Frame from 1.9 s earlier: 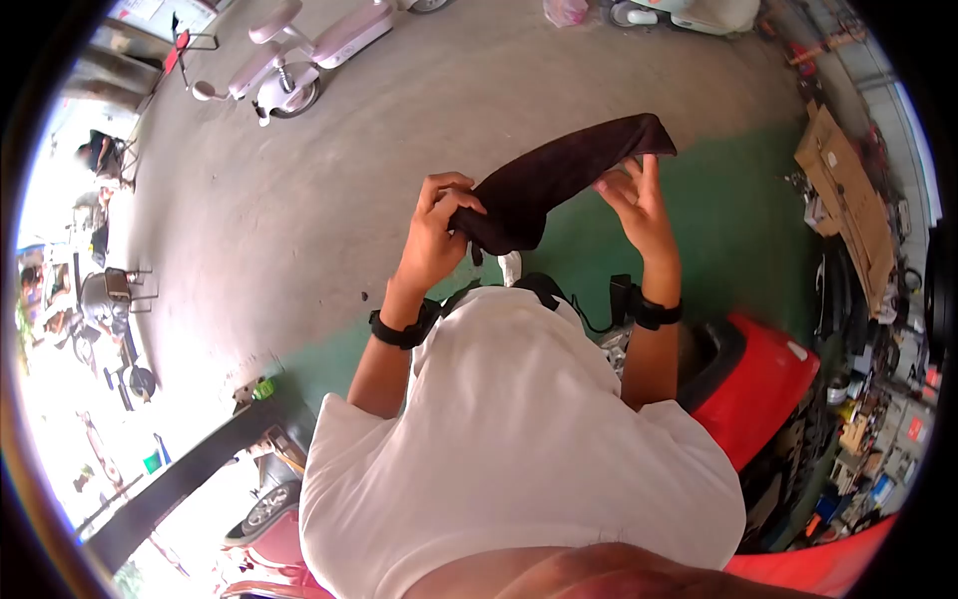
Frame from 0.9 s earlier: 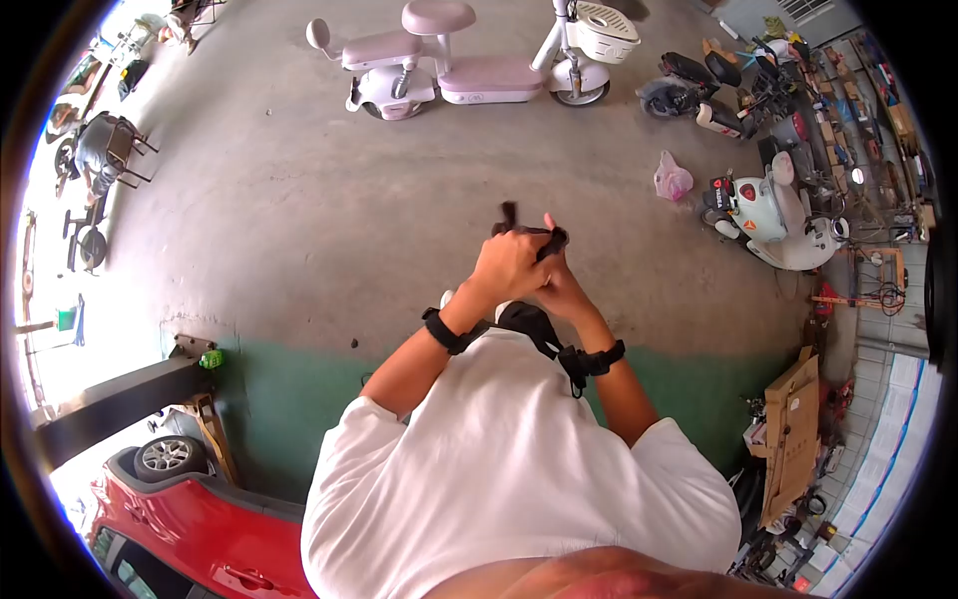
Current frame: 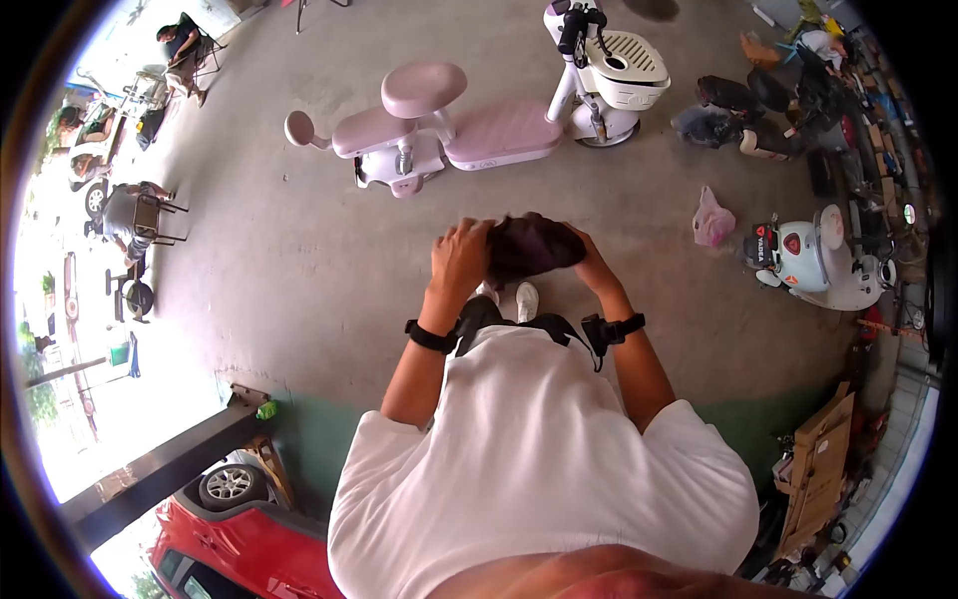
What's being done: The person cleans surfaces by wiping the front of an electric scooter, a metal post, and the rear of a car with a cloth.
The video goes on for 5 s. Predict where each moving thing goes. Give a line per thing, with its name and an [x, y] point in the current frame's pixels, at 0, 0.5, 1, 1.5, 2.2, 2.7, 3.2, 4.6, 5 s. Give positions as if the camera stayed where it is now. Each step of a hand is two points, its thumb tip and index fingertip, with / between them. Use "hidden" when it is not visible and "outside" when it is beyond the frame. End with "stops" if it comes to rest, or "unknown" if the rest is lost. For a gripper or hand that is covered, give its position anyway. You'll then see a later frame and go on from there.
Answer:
dark maroon cloth: [530, 247] [583, 151] [650, 123] [644, 90] [611, 66] [613, 67] [627, 78] [615, 73] [617, 54]
left hand: [490, 235]/[487, 230] [557, 153]/[557, 155] [610, 58]/[611, 57] [604, 30]/[604, 10] [598, 32]/[600, 15] stops
right hand: [555, 246]/[544, 227] [616, 150]/[602, 142] [657, 110]/[670, 106] [646, 86]/[658, 75] [610, 69]/[612, 69] [614, 69]/[614, 69] [627, 80]/[627, 79] [616, 75]/[618, 74] [613, 47]/[621, 43]

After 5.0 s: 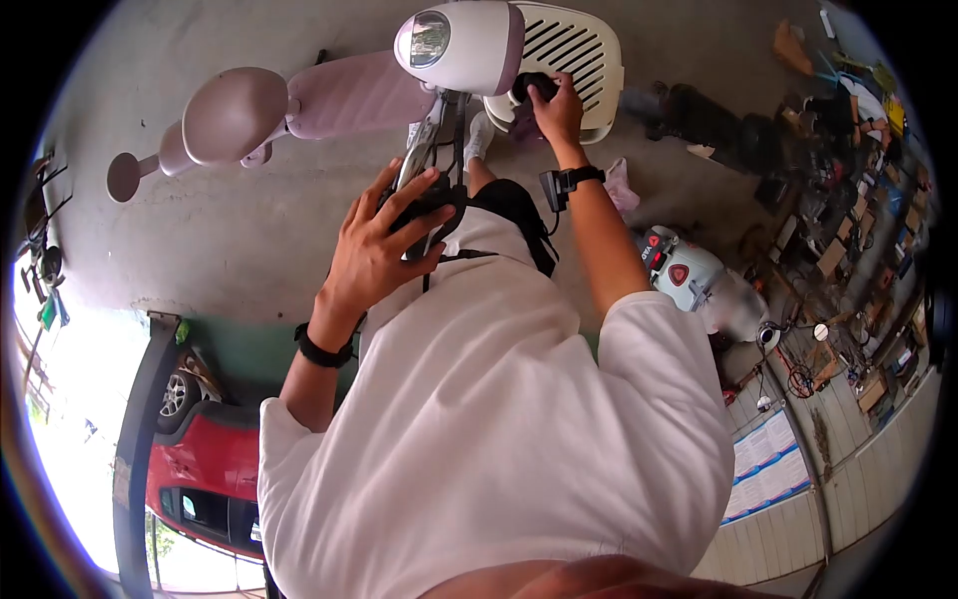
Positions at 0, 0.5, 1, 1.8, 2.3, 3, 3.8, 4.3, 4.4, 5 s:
dark maroon cloth: [530, 99] [524, 94] [551, 80] [546, 91] [547, 92] [551, 92] stops
right hand: [530, 84]/[552, 76] [517, 113]/[534, 83] [517, 78]/[521, 72] [525, 117]/[525, 116] [514, 110]/[513, 108] [521, 116]/[521, 115] [507, 105]/[512, 93] stops

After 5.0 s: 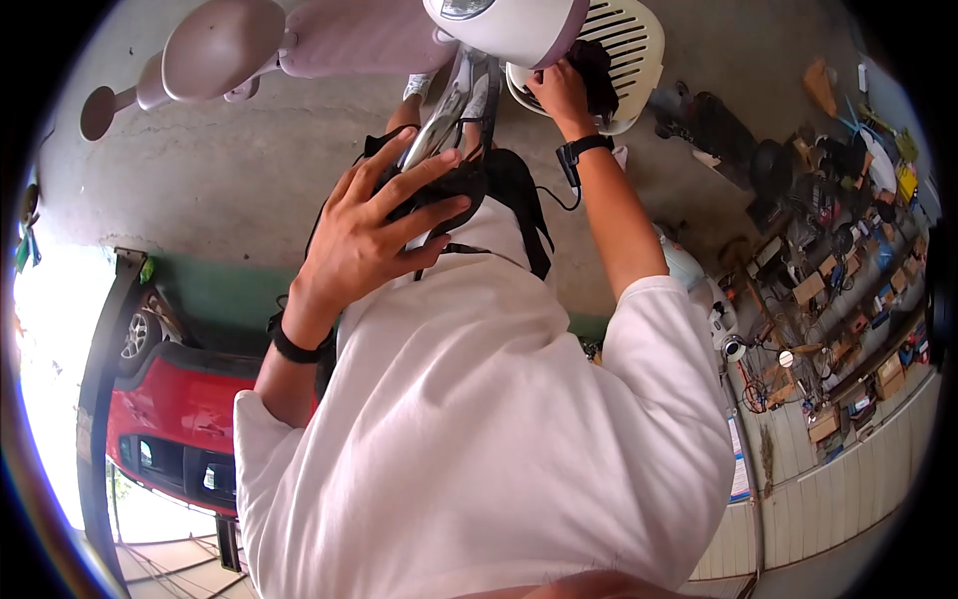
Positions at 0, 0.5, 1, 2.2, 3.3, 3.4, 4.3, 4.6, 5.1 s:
left hand: [422, 233]/[457, 207] [421, 232]/[457, 208] [422, 231]/[456, 207] [425, 233]/[457, 208] [531, 97]/[486, 75] [550, 99]/[494, 69] [545, 96]/[499, 70] [541, 96]/[497, 70] [554, 108]/[501, 70]
right hand: [530, 70]/[541, 70] [530, 71]/[542, 71] [535, 78]/[543, 71] [536, 75]/[543, 73] [538, 84]/[535, 77] [544, 91]/[538, 84] [534, 84]/[533, 79] [535, 82]/[526, 75] [530, 77]/[527, 73]

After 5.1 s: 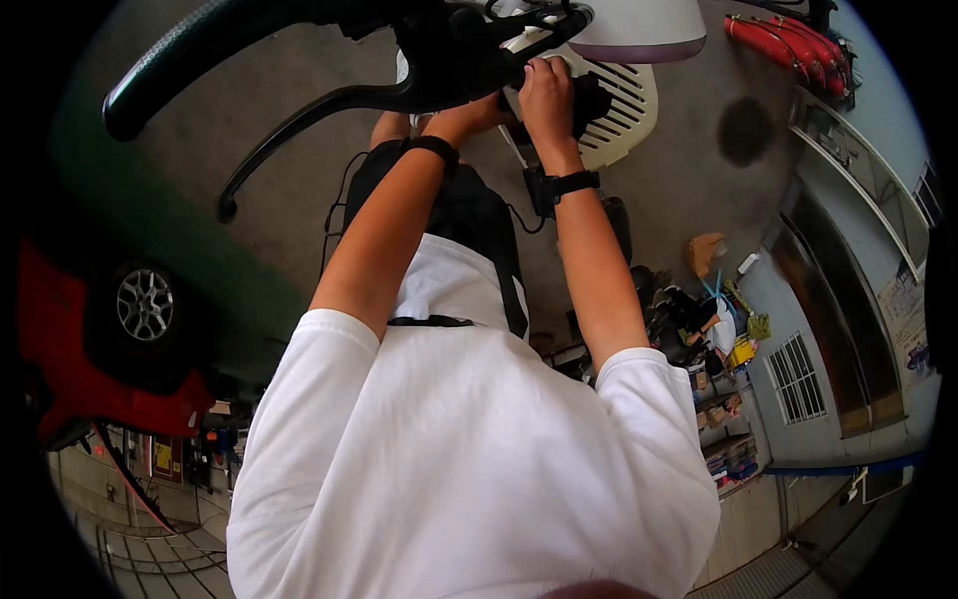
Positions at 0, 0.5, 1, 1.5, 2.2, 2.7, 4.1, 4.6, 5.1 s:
dark maroon cloth: [582, 99] [581, 102] [572, 95] [563, 107] [552, 118] [548, 119] [582, 144] [575, 130] [572, 133]
left hand: [514, 117]/[507, 43] [508, 106]/[504, 45] [520, 101]/[501, 42] [516, 81]/[536, 68] [522, 86]/[534, 78] [523, 75]/[537, 73] [521, 98]/[543, 45] [532, 121]/[530, 38] [539, 122]/[529, 39]
right hand: [529, 70]/[529, 65] [528, 77]/[531, 70] [543, 67]/[553, 64] [556, 135]/[589, 126] [529, 151]/[578, 136] [520, 158]/[562, 139] [592, 129]/[623, 118] [583, 115]/[585, 93] [571, 115]/[582, 99]

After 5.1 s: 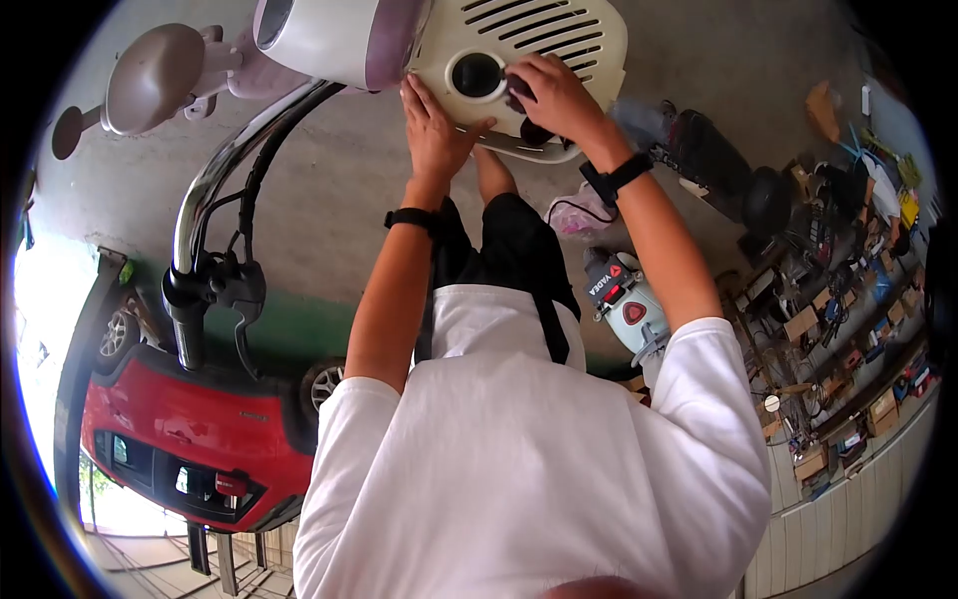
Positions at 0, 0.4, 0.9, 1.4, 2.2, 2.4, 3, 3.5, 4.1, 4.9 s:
dark maroon cloth: [531, 108] [546, 53] [608, 76] [562, 31] [620, 60] [619, 173] [594, 189] [453, 166] [451, 110] [458, 121]
left hand: [497, 122]/[410, 76] [495, 121]/[410, 72] [492, 120]/[409, 72] [495, 123]/[410, 74] [497, 121]/[409, 74] [493, 122]/[409, 75] [547, 252]/[560, 172] [445, 150]/[438, 133] [445, 101]/[442, 86] [451, 117]/[454, 105]
right hand: [516, 93]/[510, 71] [537, 22]/outside [610, 46]/[625, 30] [561, 1]/outside [615, 62]/[622, 44] [619, 169]/[613, 150] [665, 167]/[633, 135] [473, 181]/[480, 142] [543, 116]/[547, 108] [569, 107]/[570, 106]

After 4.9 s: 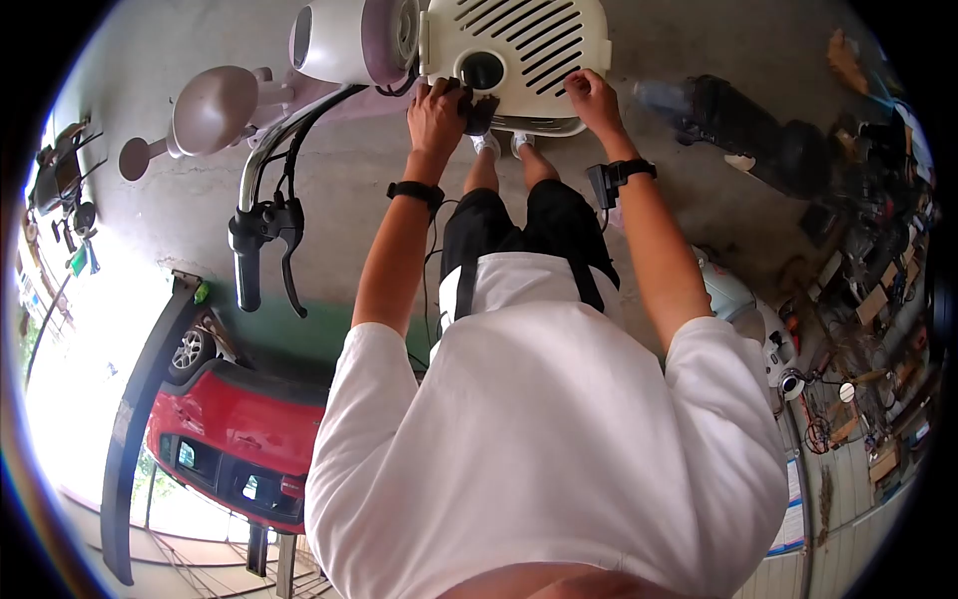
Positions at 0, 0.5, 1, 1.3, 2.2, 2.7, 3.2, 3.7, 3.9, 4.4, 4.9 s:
left hand: [463, 107]/[464, 97] [459, 96]/[454, 88] [457, 92]/[452, 85] [459, 93]/[452, 87] [446, 97]/[438, 89] [467, 103]/[461, 98] [463, 97]/[453, 91] [464, 96]/[449, 90] [456, 89]/[442, 87] [463, 92]/[450, 87] [454, 90]/[442, 86]

